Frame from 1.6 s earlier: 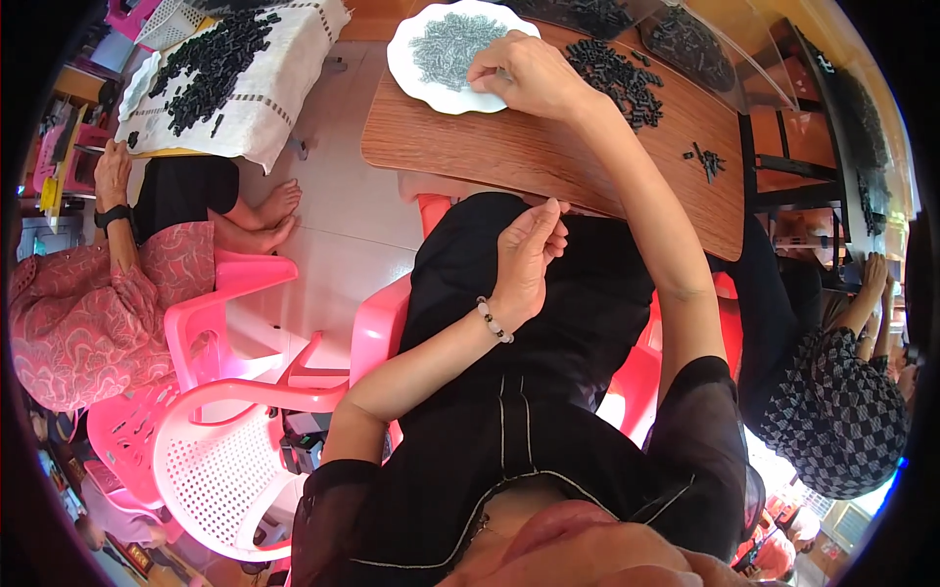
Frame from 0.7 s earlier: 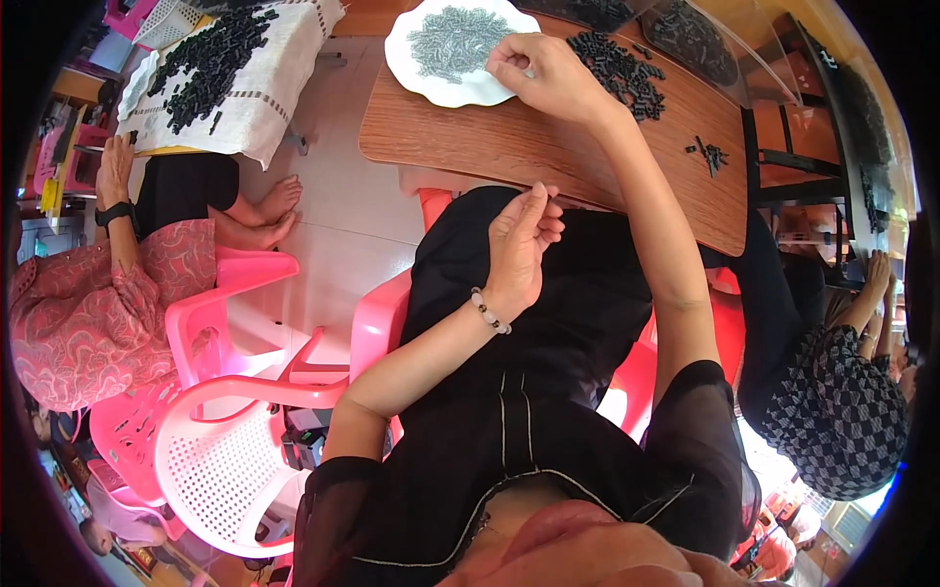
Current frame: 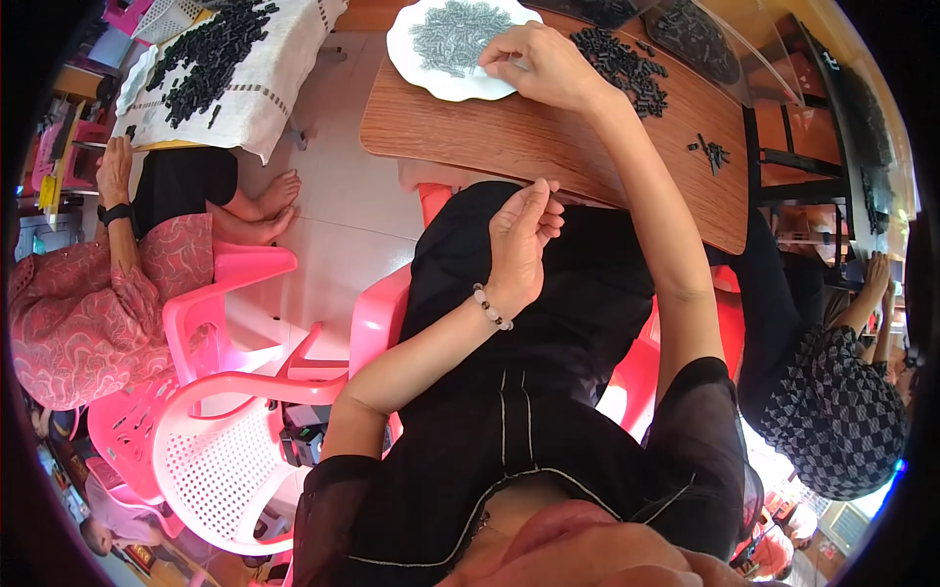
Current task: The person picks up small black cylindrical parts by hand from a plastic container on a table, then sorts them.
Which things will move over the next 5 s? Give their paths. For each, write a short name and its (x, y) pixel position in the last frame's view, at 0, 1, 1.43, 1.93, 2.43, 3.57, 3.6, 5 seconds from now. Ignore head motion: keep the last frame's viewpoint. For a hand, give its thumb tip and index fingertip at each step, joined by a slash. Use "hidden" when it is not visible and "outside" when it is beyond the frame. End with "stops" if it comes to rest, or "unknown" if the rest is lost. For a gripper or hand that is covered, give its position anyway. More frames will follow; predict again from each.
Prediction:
small black cylindrical part: hidden (565, 188) (543, 177) (553, 187) (565, 199) stops
tiny silver spring: (482, 68) (517, 46) (555, 154) (560, 187) hidden hidden hidden hidden
left hand: (538, 184)/(554, 188) (548, 181)/(565, 181) (525, 172)/(549, 171) (532, 181)/(554, 191) (544, 193)/(564, 201) (555, 194)/(574, 200) stops
right hand: (496, 64)/(489, 60) (528, 43)/(524, 43) (573, 151)/(568, 148) (570, 191)/(570, 184) (571, 204)/(572, 181) (589, 201)/(581, 181) (593, 188)/(584, 173) (568, 71)/(567, 63)

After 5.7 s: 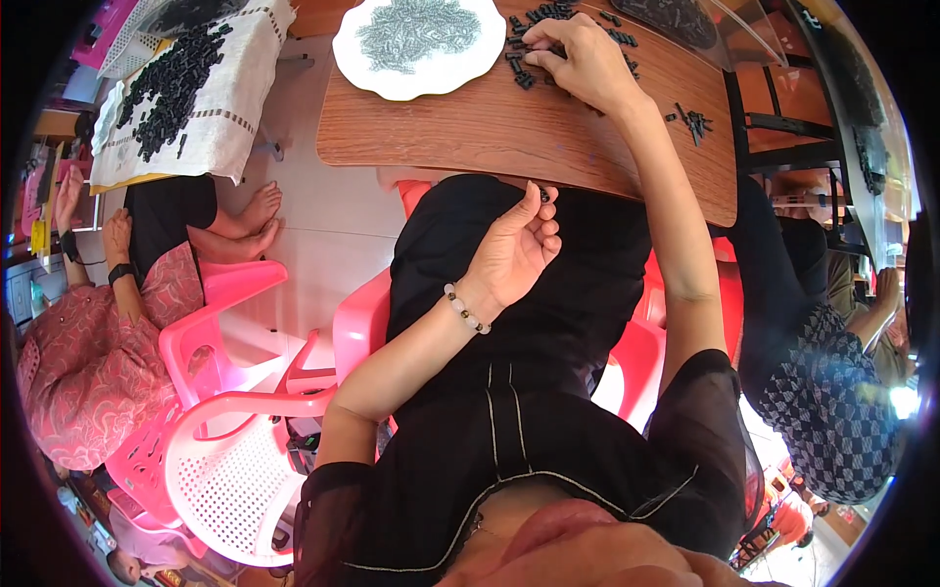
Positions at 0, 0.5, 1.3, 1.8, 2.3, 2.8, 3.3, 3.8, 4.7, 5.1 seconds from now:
small black cylindrical part: (543, 195) (528, 175) (543, 198) (545, 204) (549, 211) (551, 213) (560, 227) (560, 233) (553, 214) (562, 204)
small black cylindrical part: (536, 47) (560, 161) (555, 213) (555, 216) (555, 222) (559, 225) (567, 237) (565, 241) (565, 221) (574, 208)
left hand: (527, 184)/(546, 194) (508, 172)/(534, 170) (527, 197)/(551, 197) (532, 205)/(555, 207) (536, 209)/(557, 216) (542, 219)/(559, 217) (543, 232)/(563, 231) (544, 236)/(565, 239) (542, 223)/(558, 205) (535, 205)/(558, 191)
right hand: (535, 51)/(534, 38) (560, 177)/(568, 153) (552, 236)/(568, 222) (552, 237)/(569, 230) (554, 240)/(569, 232) (558, 239)/(577, 227) (559, 266)/(552, 213) (558, 250)/(555, 220) (565, 249)/(585, 215) (574, 222)/(586, 210)

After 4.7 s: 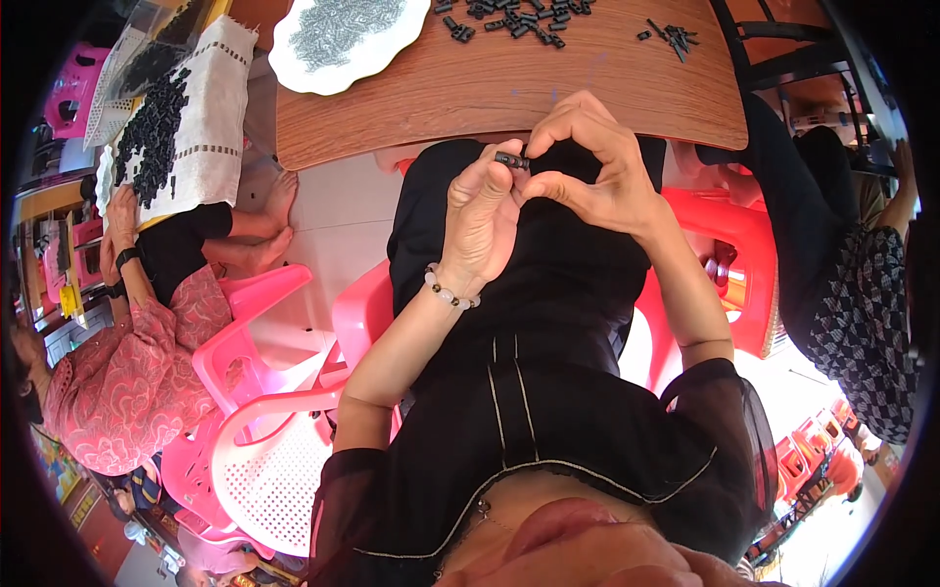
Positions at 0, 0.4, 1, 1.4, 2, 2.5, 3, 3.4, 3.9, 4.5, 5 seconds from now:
small black cylindrical part: (557, 41) (557, 41) (557, 41) (557, 41) (554, 40) (535, 89) (492, 136) hidden hidden hidden hidden
left hand: (494, 170)/(515, 147) (484, 153)/(516, 133) (491, 147)/(522, 139) (500, 155)/(521, 155) (502, 153)/(523, 155) (496, 142)/(511, 126) (480, 143)/(492, 124) (474, 139)/(493, 131) (488, 142)/(502, 140) (493, 144)/(508, 145) (498, 146)/(510, 147)
right hand: (526, 193)/(541, 151) (532, 162)/(542, 145) unknown

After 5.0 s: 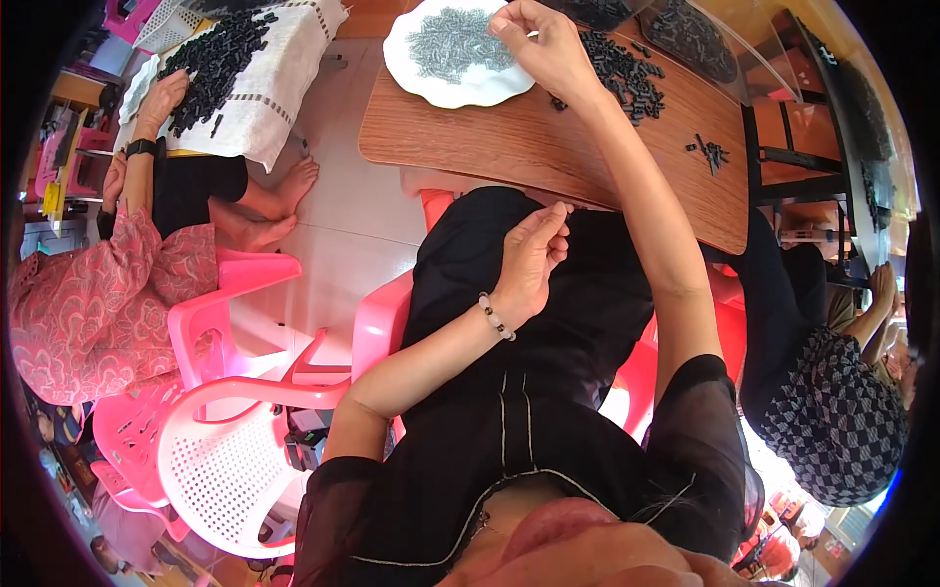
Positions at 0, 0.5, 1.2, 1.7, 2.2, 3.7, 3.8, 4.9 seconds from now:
tiny silver spring: (491, 29) (484, 32) (482, 39) (485, 44) (487, 54) hidden hidden (534, 180)
right hand: (499, 22)/(508, 30) (490, 30)/(490, 31) (485, 35)/(488, 40) (492, 40)/(484, 40) (495, 46)/(496, 44) (549, 180)/(555, 178) (549, 180)/(555, 179) (514, 60)/(515, 52)

